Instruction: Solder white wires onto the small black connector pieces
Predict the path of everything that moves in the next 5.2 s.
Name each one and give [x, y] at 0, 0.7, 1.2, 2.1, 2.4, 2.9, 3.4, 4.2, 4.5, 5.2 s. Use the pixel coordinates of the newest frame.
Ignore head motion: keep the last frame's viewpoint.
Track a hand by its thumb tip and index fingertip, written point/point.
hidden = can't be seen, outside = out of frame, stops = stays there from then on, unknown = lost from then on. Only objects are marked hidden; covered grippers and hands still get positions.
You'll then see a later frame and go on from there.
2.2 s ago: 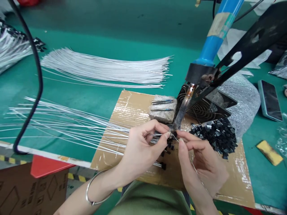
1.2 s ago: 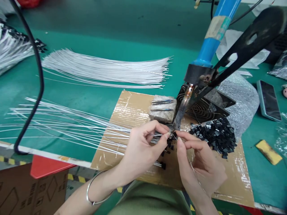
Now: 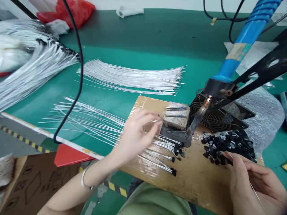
thin silver solder wire: [254, 191] [249, 191] [230, 187] [197, 180] [211, 167] [207, 180] [207, 180] [209, 174] [208, 175] [211, 178]
pair of white wires: hidden [115, 87] [109, 100] [117, 133] [122, 134] [124, 135] [124, 136] stops
left hand: [159, 120]/[162, 122] [152, 86]/[150, 87] [148, 126]/[144, 130] [179, 159]/[174, 168] [179, 154]/[175, 160] [180, 153]/[177, 161] [180, 154]/[175, 162] [179, 153]/[175, 160] [179, 152]/[176, 159] [179, 151]/[176, 158]
right hand: [233, 156]/[238, 164] [231, 158]/[235, 162] [248, 164]/[230, 164] [182, 160]/[180, 171] [219, 158]/[195, 155] [186, 159]/[180, 157] [185, 158]/[180, 159] [186, 157]/[181, 158] [186, 155]/[181, 156] [186, 154]/[182, 157]

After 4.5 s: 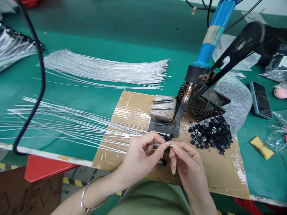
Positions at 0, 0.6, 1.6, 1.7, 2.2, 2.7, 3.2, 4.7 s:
thin silver solder wire: [193, 159] [196, 162] [194, 161] [195, 161] [197, 160] [195, 165] [205, 165] [202, 163]
pair of white wires: [105, 137] [106, 137] [107, 138] [107, 138] [107, 138] [106, 136] [107, 139] [112, 141]
small black connector: hidden hidden hidden hidden hidden hidden [191, 139] [174, 146]
left hand: [167, 143]/[165, 151] [167, 143]/[165, 149] [168, 143]/[166, 149] [168, 143]/[166, 149] [166, 143]/[165, 148] [168, 142]/[167, 149] [168, 143]/[169, 147] [170, 144]/[170, 150]
right hand: [174, 145]/[169, 147] [174, 144]/[170, 148] [173, 147]/[170, 146] [173, 146]/[171, 147] [175, 146]/[170, 148] [174, 145]/[170, 147] [193, 143]/[192, 142] [177, 141]/[177, 146]

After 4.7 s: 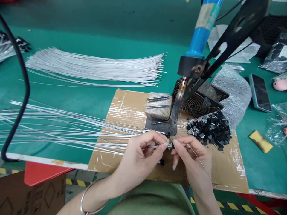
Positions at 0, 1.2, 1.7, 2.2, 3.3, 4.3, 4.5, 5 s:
thin silver solder wire: [200, 162] [196, 158] [191, 161] [193, 159] stops
pair of white wires: [103, 144] [104, 137] [104, 133] [103, 132] [102, 132] stops
small black connector: [170, 146] [171, 135] [170, 131] [170, 128] stops
left hand: [167, 144]/[167, 150] [167, 134]/[165, 141] [166, 131]/[165, 137] [165, 128]/[164, 134] stops
right hand: [174, 140]/[174, 145] [191, 142]/[189, 156] [179, 142]/[180, 148] [179, 138]/[180, 146] stops

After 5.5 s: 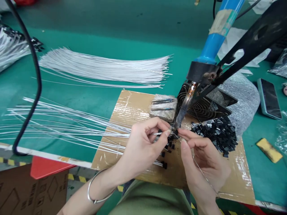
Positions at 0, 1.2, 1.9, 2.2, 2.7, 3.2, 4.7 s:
thin silver solder wire: [197, 165] [197, 166] [194, 168] [193, 168] [192, 169] stops
right hand: [182, 142]/[183, 149] [181, 142]/[182, 148] [178, 144]/[180, 147] [178, 144]/[180, 147] [177, 144]/[179, 147] [177, 144]/[179, 147] [176, 143]/[178, 144]

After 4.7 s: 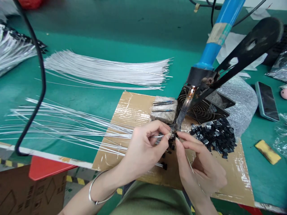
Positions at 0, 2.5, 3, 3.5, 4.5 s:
thin silver solder wire: [191, 167] hidden hidden hidden [214, 189]
pair of white wires: hidden hidden [87, 85] [64, 98] [54, 99]
left hand: [169, 135]/[169, 141] [129, 91]/[129, 94] [139, 84]/[138, 87] [125, 100]/[125, 106] [122, 96]/[119, 102]
right hand: [176, 143]/[178, 145] [242, 150]/[222, 147] unknown

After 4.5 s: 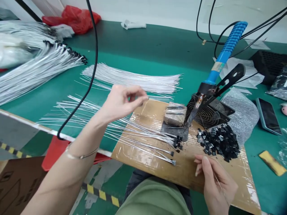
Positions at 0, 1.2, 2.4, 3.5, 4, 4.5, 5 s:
thin silver solder wire: [218, 181] [197, 169] [201, 161] [202, 158] [202, 157] [204, 161] [202, 160]
pair of white wires: [110, 96] [119, 127] [133, 126] [133, 128] stops
left hand: [149, 98]/[144, 102] [161, 142]/[155, 150] [179, 142]/[177, 148] [179, 143]/[176, 150] [178, 143]/[176, 149] [178, 142]/[176, 148] [179, 141]/[176, 146]
right hand: [202, 157]/[196, 158] [180, 150]/[180, 164] [185, 145]/[179, 143] [184, 145]/[180, 146] [185, 143]/[180, 144] [185, 142]/[182, 146] [185, 145]/[181, 144]

